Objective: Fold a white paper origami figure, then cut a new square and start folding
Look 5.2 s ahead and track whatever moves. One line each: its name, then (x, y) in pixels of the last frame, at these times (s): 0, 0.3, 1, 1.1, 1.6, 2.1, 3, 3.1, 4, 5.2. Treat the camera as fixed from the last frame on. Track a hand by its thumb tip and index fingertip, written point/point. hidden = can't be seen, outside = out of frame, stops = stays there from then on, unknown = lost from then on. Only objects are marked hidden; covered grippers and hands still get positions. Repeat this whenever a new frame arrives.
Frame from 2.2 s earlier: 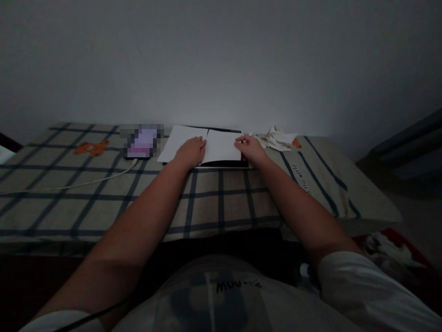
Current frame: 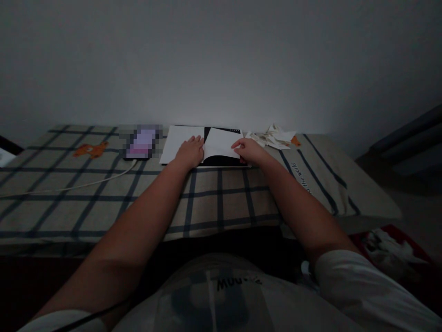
white paper sheet for origami: (222, 144) (222, 143) (221, 143) (221, 143) (223, 144) (222, 142) (224, 144) (224, 144) (223, 147) (212, 138)
right hand: (235, 151)/(230, 150) (236, 149)/(232, 148) (235, 151)/(232, 148) (234, 152)/(231, 150) (235, 155)/(231, 153) (238, 147)/(234, 144) (240, 155)/(233, 153) (240, 156)/(233, 153) (233, 155)/(233, 150) (221, 148)/(224, 148)

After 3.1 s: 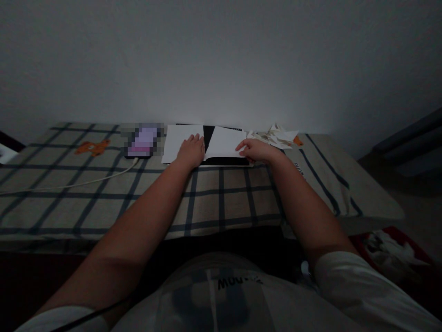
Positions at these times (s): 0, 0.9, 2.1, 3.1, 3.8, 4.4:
white paper sheet for origami: (226, 143) (225, 146) (214, 137) (213, 139) (209, 131) (219, 132)
right hand: (242, 155)/(235, 153) (234, 154)/(235, 149) (223, 147)/(226, 147) (216, 170)/(210, 157) (223, 154)/(220, 155) (234, 137)/(234, 138)

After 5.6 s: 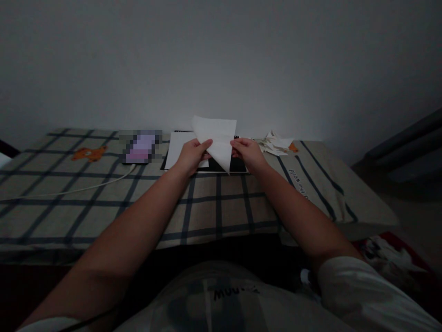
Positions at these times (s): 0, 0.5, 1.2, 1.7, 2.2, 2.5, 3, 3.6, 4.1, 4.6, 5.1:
white paper sheet for origami: (218, 139) (218, 140) (218, 136) (219, 135) (220, 130) (219, 132) (219, 136) (218, 137) (221, 131) (216, 127) (215, 122)
left hand: (215, 140)/(210, 142) (210, 134)/(206, 139) (202, 132)/(197, 138) (204, 131)/(201, 139) (211, 138)/(205, 142) (209, 136)/(203, 140) (200, 136)/(196, 136) (195, 133)/(193, 135) (220, 144)/(214, 149) (217, 145)/(211, 149) (219, 143)/(215, 147)

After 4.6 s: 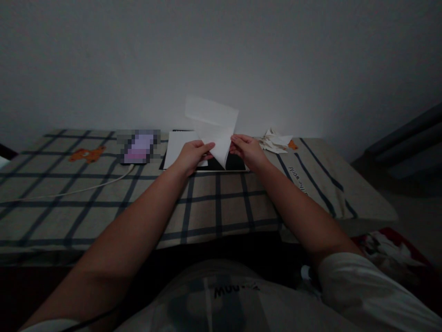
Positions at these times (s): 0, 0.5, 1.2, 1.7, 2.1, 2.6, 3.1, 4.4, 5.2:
white paper sheet for origami: (215, 125) (214, 120) (217, 118) (214, 116) (216, 110) (219, 106) (223, 103) (224, 106) (218, 112)
left hand: (216, 144)/(210, 148) (217, 141)/(213, 146) (223, 150)/(217, 154) (222, 149)/(214, 153) (226, 149)/(216, 156) (224, 150)/(222, 154) (223, 152)/(224, 154) (229, 156)/(228, 148) (222, 150)/(213, 157)
right hand: (225, 137)/(228, 139) (223, 144)/(225, 146) (224, 142)/(225, 143) (219, 145)/(222, 147) (221, 146)/(224, 147) (222, 143)/(225, 144) (224, 142)/(225, 143) (225, 140)/(226, 142) (220, 146)/(223, 147)

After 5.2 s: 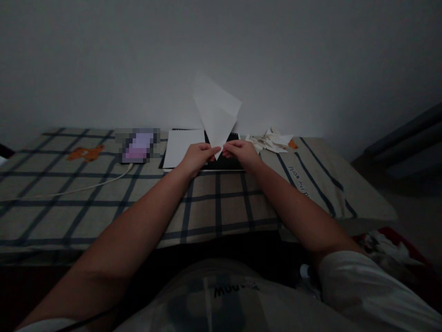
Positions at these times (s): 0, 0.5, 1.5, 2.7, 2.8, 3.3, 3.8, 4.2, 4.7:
white paper sheet for origami: (218, 111) (221, 121) (221, 127) (219, 131) (218, 131) (216, 136) (212, 138) (211, 139) (219, 131)
left hand: (222, 149)/(213, 156) (223, 143)/(213, 152) (218, 143)/(211, 148) (210, 139)/(206, 144) (210, 138)/(205, 142) (203, 134)/(198, 139) (197, 130)/(193, 138) (191, 125)/(188, 135) (209, 135)/(207, 140)
right hand: (220, 145)/(223, 147) (223, 141)/(226, 144) (227, 138)/(230, 142) (229, 140)/(230, 143) (228, 140)/(229, 143) (226, 143)/(227, 146) (225, 145)/(226, 148) (224, 145)/(227, 148) (228, 140)/(231, 143)

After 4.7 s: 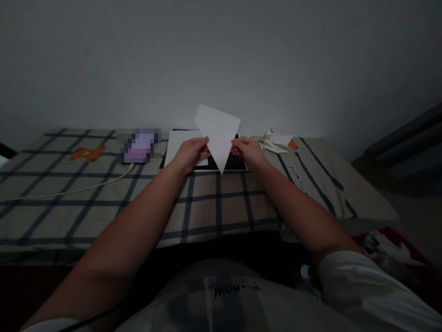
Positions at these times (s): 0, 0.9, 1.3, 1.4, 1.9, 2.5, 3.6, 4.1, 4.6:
white paper sheet for origami: (219, 131) (218, 130) (220, 117) (221, 114) (225, 117) (226, 111) (222, 119) (219, 121) (221, 127)
left hand: (210, 135)/(208, 141) (214, 144)/(208, 149) (220, 147)/(215, 153) (219, 148)/(214, 154) (221, 150)/(214, 155) (221, 152)/(218, 155) (214, 146)/(212, 147) (214, 146)/(210, 148) (217, 145)/(208, 148)
right hand: (229, 140)/(231, 143) (225, 143)/(226, 144) (225, 144)/(227, 143) (223, 144)/(227, 143) (226, 143)/(227, 143) (224, 146)/(227, 147) (221, 149)/(224, 149) (223, 146)/(226, 146) (225, 144)/(228, 143)

